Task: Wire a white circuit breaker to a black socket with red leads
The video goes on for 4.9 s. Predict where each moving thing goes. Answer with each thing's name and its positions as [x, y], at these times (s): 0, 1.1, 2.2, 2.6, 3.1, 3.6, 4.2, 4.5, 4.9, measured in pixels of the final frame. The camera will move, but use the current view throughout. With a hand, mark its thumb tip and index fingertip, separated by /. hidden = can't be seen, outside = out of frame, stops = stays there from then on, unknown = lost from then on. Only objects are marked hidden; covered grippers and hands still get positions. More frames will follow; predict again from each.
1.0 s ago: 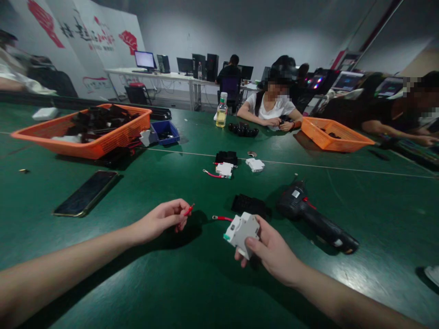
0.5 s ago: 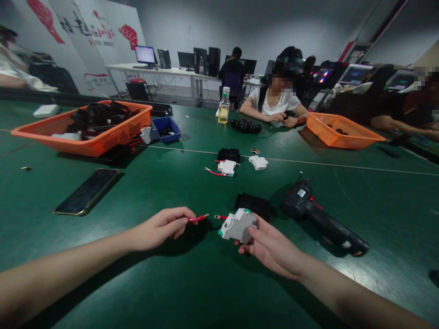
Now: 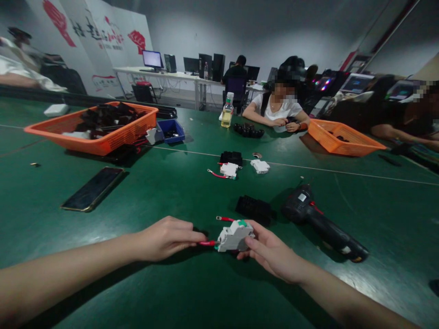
white circuit breaker: [235, 237] [234, 247] [231, 247] [227, 258] [224, 253] [218, 255] [223, 249] [220, 248] [216, 236]
short red lead: [204, 244] [206, 248] [200, 242] [200, 250] [202, 252] [190, 254] [191, 249] [186, 246] [186, 237]
left hand: [193, 243]/[209, 239] [192, 244]/[207, 242] [194, 242]/[206, 234] [193, 250]/[202, 247] [194, 250]/[199, 247] [198, 262]/[206, 254] [203, 254]/[208, 248] [198, 251]/[205, 245] [195, 239]/[203, 232]
right hand: [245, 238]/[234, 224] [247, 249]/[231, 236] [246, 245]/[228, 240] [244, 263]/[227, 253] [240, 263]/[225, 251] [236, 269]/[222, 241] [238, 268]/[226, 230] [238, 266]/[226, 229] [241, 267]/[227, 235]

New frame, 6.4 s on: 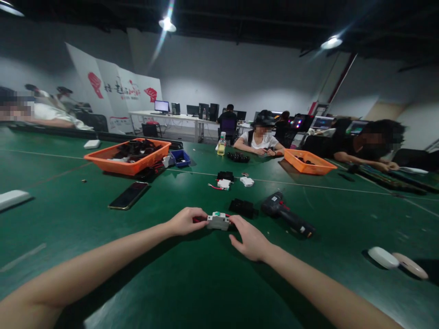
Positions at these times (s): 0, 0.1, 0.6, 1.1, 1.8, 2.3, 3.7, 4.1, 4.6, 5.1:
black cordless drill: [285, 211] [285, 211] [285, 211] [278, 207] [291, 202] [260, 223] [253, 223] [254, 223] [252, 226] [270, 205]
right hand: [231, 235]/[226, 218] [231, 235]/[226, 219] [233, 234]/[227, 222] [278, 215]/[287, 208] [283, 201]/[278, 206] [253, 218]/[241, 221] [240, 214]/[234, 223] [240, 216]/[234, 224] [239, 218]/[232, 228] [263, 205]/[247, 208]

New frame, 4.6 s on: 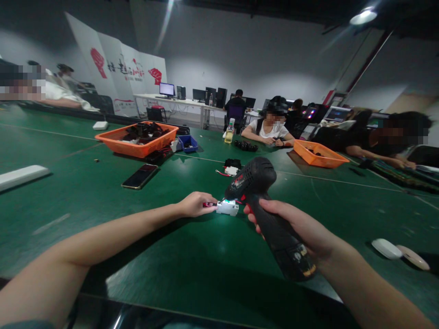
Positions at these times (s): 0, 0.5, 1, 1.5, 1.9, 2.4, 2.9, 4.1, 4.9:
black cordless drill: [268, 208] [290, 189] [304, 193] [295, 204] [290, 205] [290, 206] [290, 206] [290, 206] [300, 214]
right hand: [255, 200]/[247, 209] [282, 187]/[264, 191] [296, 204]/[304, 199] [290, 212]/[300, 209] [287, 214]/[296, 211] [287, 214]/[296, 210] [287, 213]/[297, 213] [287, 214]/[297, 213] [249, 214]/[248, 205]

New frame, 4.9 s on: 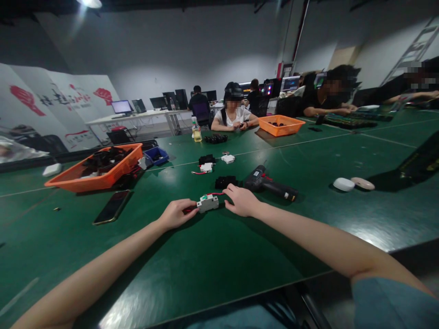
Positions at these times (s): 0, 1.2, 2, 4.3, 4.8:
short red lead: [217, 194] [223, 213] stops
right hand: [226, 201]/[224, 193] [230, 211]/[225, 207] [230, 210]/[227, 207] unknown

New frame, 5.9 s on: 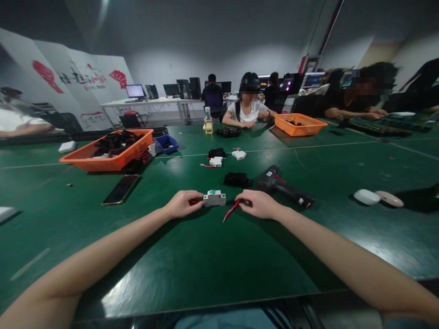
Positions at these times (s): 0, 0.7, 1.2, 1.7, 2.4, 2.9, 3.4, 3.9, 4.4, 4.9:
short red lead: [232, 209] [238, 195] [237, 196] [236, 196] [235, 200] stops
right hand: [242, 205]/[236, 201] [248, 191]/[248, 196] [246, 192]/[246, 196] [246, 192]/[244, 195] [245, 198]/[244, 200] [244, 200]/[244, 203] stops

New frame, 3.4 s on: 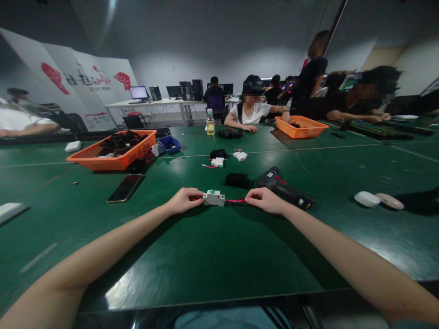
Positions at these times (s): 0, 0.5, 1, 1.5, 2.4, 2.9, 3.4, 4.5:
right hand: [245, 201]/[246, 204] [245, 201]/[246, 204] [244, 202]/[246, 205] [244, 202]/[244, 205] [244, 198]/[242, 201] [243, 197]/[241, 201] [242, 202]/[237, 195] [243, 205]/[238, 200]

